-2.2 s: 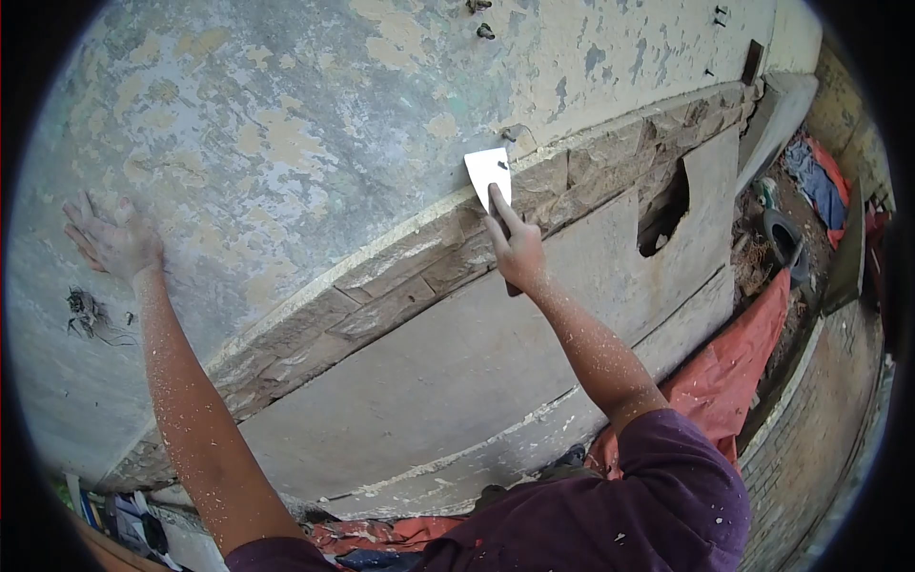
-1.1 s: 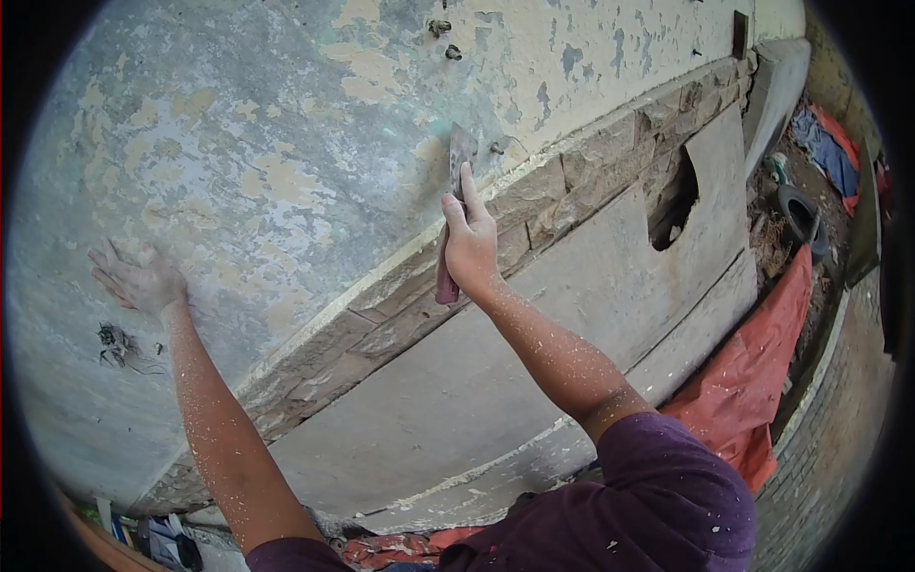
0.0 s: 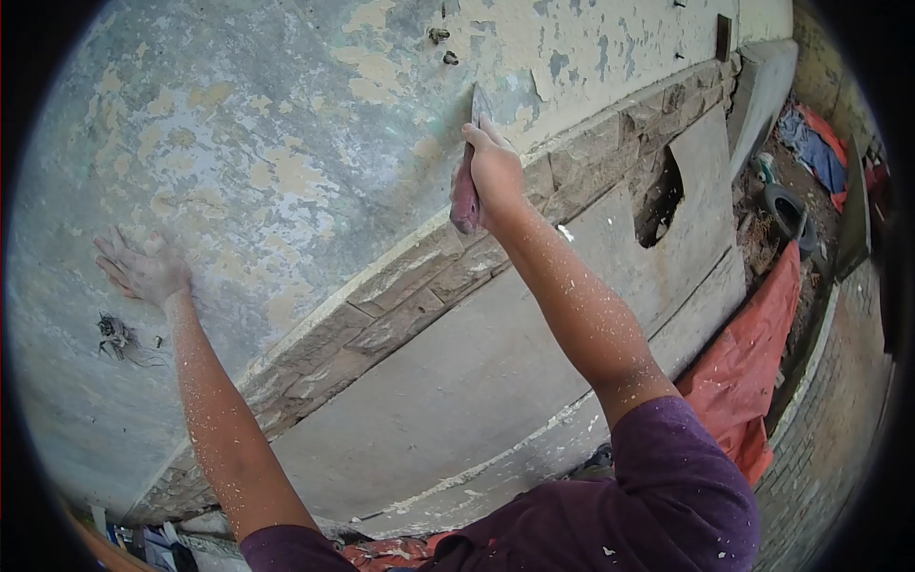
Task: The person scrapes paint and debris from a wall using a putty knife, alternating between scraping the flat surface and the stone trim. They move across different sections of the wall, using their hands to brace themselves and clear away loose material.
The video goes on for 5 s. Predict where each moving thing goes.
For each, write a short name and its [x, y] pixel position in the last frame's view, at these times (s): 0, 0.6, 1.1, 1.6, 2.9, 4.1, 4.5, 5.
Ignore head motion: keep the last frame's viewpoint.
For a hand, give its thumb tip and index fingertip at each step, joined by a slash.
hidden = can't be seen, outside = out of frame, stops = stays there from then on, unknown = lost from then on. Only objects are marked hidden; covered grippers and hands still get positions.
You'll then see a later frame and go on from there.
putty knife with dark red handle: [473, 150] [487, 128] [516, 60] [507, 132] [536, 96] outside outside outside
left hand: [154, 221]/[110, 221] [151, 222]/[109, 224] [152, 226]/[111, 225] [151, 223]/[110, 223] [290, 148]/[236, 129] unknown
right hand: [469, 127]/[483, 116] [486, 102]/[503, 87] [500, 60]/[515, 43] [492, 114]/[498, 78] [533, 73]/[550, 50] outside outside outside

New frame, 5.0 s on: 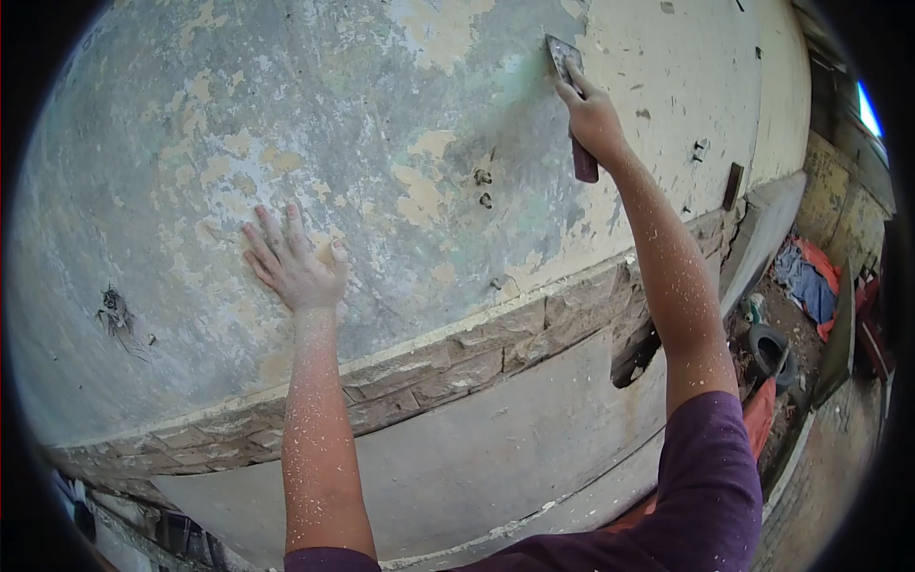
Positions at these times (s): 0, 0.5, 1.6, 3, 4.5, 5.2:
putty knife with dark red handle: [575, 100] [528, 19] [457, 72] [401, 73] [327, 29] [326, 31]
left hand: [330, 237]/[290, 200] [328, 241]/[290, 201] [331, 245]/[288, 202] [331, 247]/[287, 206] [337, 16]/[334, 73] [332, 1]/[327, 45]
right hand: [559, 79]/[569, 55] [511, 26]/[505, 4] [443, 63]/[435, 33] [368, 60]/[376, 21] [435, 75]/[462, 29] [421, 63]/[444, 13]

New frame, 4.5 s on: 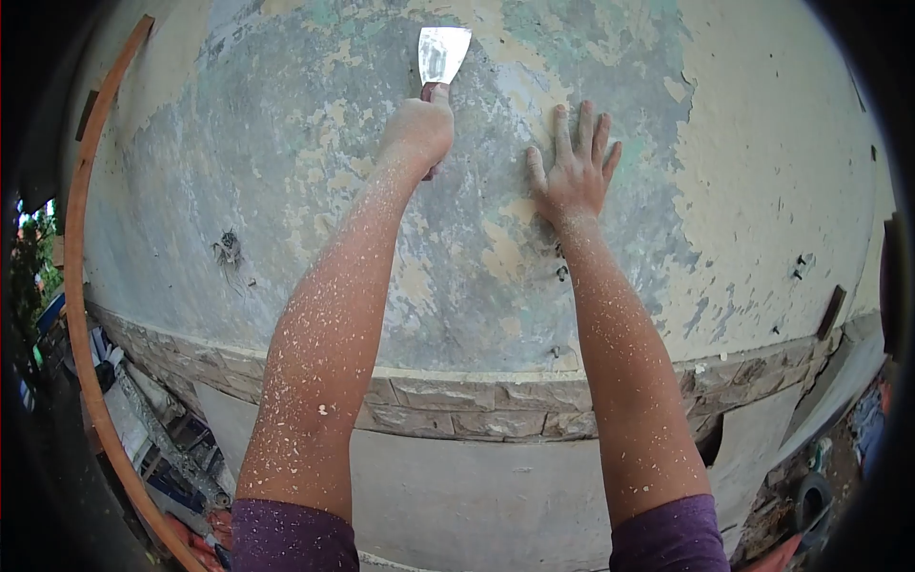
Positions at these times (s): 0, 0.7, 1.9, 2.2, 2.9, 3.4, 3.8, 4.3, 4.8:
putty knife with dark red handle: [436, 94] [438, 93] [458, 165] [484, 220] [521, 143] [506, 104] [483, 42] [452, 27] [426, 117]
left hand: [444, 85]/[441, 133] [444, 67]/[439, 106] [466, 136]/[450, 180] [489, 217]/[464, 245] [532, 166]/[512, 199] [521, 110]/[510, 153] [486, 44]/[495, 95] [453, 28]/[462, 75] [432, 118]/[429, 171]
right hand: [533, 148]/[561, 106] [521, 135]/[546, 89] [529, 134]/[550, 88] [542, 140]/[557, 93] [602, 188]/[629, 154] stops

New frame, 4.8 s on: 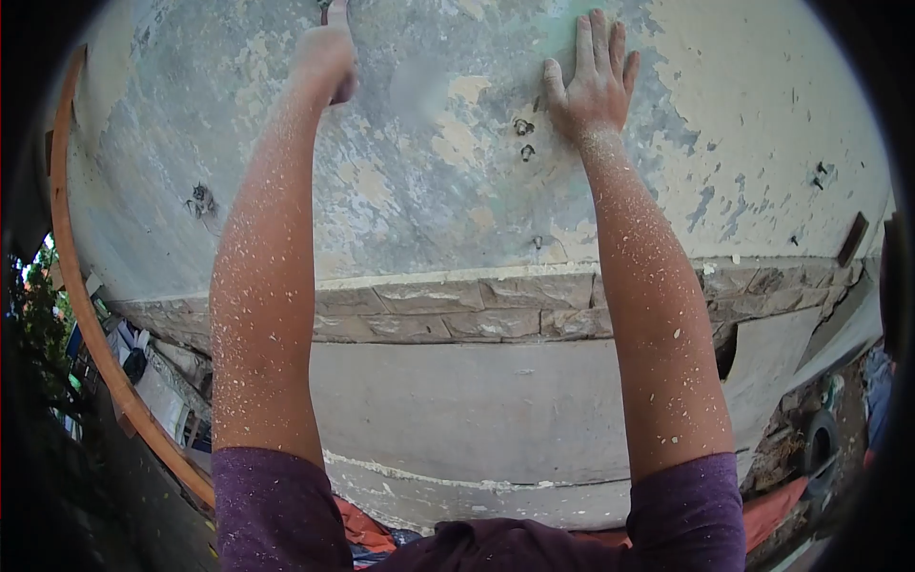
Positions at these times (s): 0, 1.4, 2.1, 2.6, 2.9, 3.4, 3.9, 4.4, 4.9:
putty knife with dark red handle: [335, 20] [478, 331] [507, 374] [484, 297] [495, 294] [511, 309] [509, 279] [657, 239] [600, 219]
left hand: [341, 19]/[352, 70] [483, 348]/[492, 354] [416, 177]/[385, 148] [424, 155]/[397, 114] [464, 203]/[435, 164] [483, 228]/[462, 188] [480, 229]/[461, 186] [495, 241]/[483, 195] [507, 242]/[496, 199]
right hand: [548, 59]/[580, 12] [551, 244]/[575, 235] [516, 374]/[493, 388] [492, 298]/[466, 308] [502, 295]/[474, 307] [517, 307]/[490, 312] [518, 280]/[496, 288] [651, 240]/[676, 238] [609, 211]/[638, 212]

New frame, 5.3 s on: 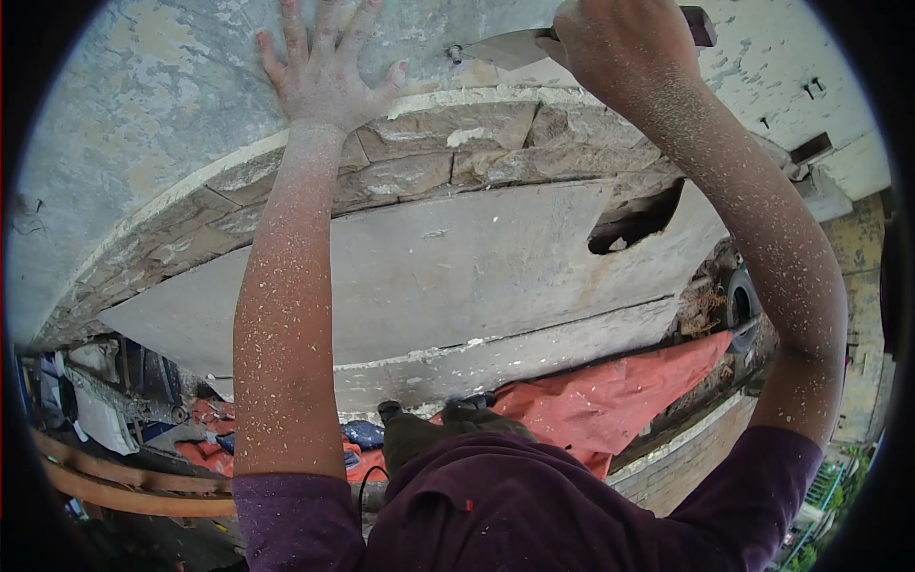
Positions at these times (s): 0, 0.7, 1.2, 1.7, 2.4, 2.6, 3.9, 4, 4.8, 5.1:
putty knife with dark red handle: [569, 40] [563, 47] [543, 65] [546, 57] [624, 71] [554, 183] [586, 65] [534, 68] [671, 31] [702, 11]
left hand: [404, 59]/outside [392, 66]/outside [391, 68]/outside [394, 63]/outside [390, 97]/[382, 8] [390, 92]/[382, 5] [402, 77]/[389, 4] [435, 53]/outside [464, 52]/outside [465, 53]/outside
right hand: [598, 32]/[629, 51] [574, 53]/[594, 59] [568, 52]/[594, 55] [556, 47]/[580, 56] [602, 64]/[631, 83] [556, 162]/[542, 178] [589, 58]/[558, 54] [566, 56]/[530, 59] [679, 22]/[651, 31] [718, 1]/[697, 10]

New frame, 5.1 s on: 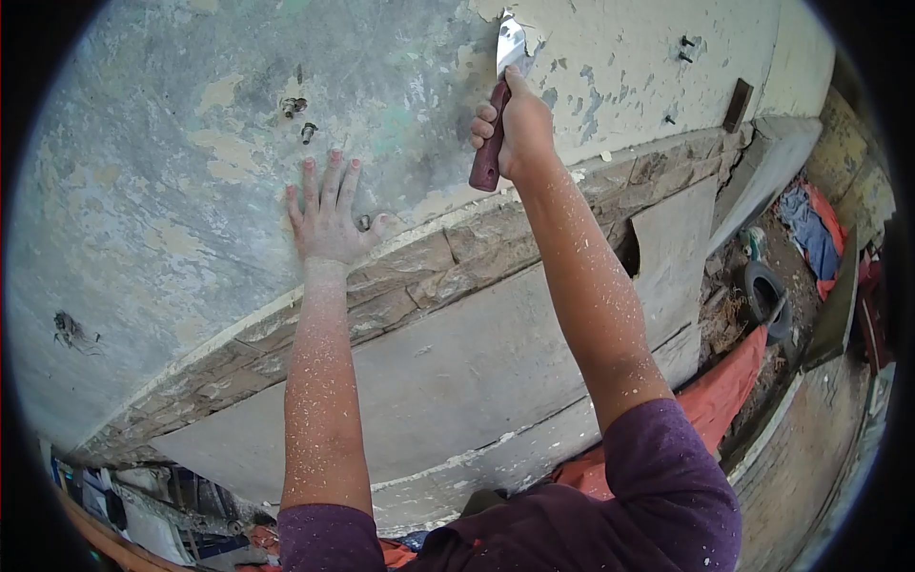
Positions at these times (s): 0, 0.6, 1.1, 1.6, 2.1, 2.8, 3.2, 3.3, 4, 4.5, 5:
putty knife with dark red handle: [500, 93] [465, 80] [480, 66] [462, 40] [483, 26] outside outside outside outside [478, 103] [500, 64]
right hand: [508, 71]/[495, 96] [461, 45]/[456, 74] [469, 33]/[468, 69] [453, 5]/[454, 46] outside/[469, 16] outside outside outside outside/[487, 20] [467, 53]/[474, 94] [494, 35]/[494, 80]

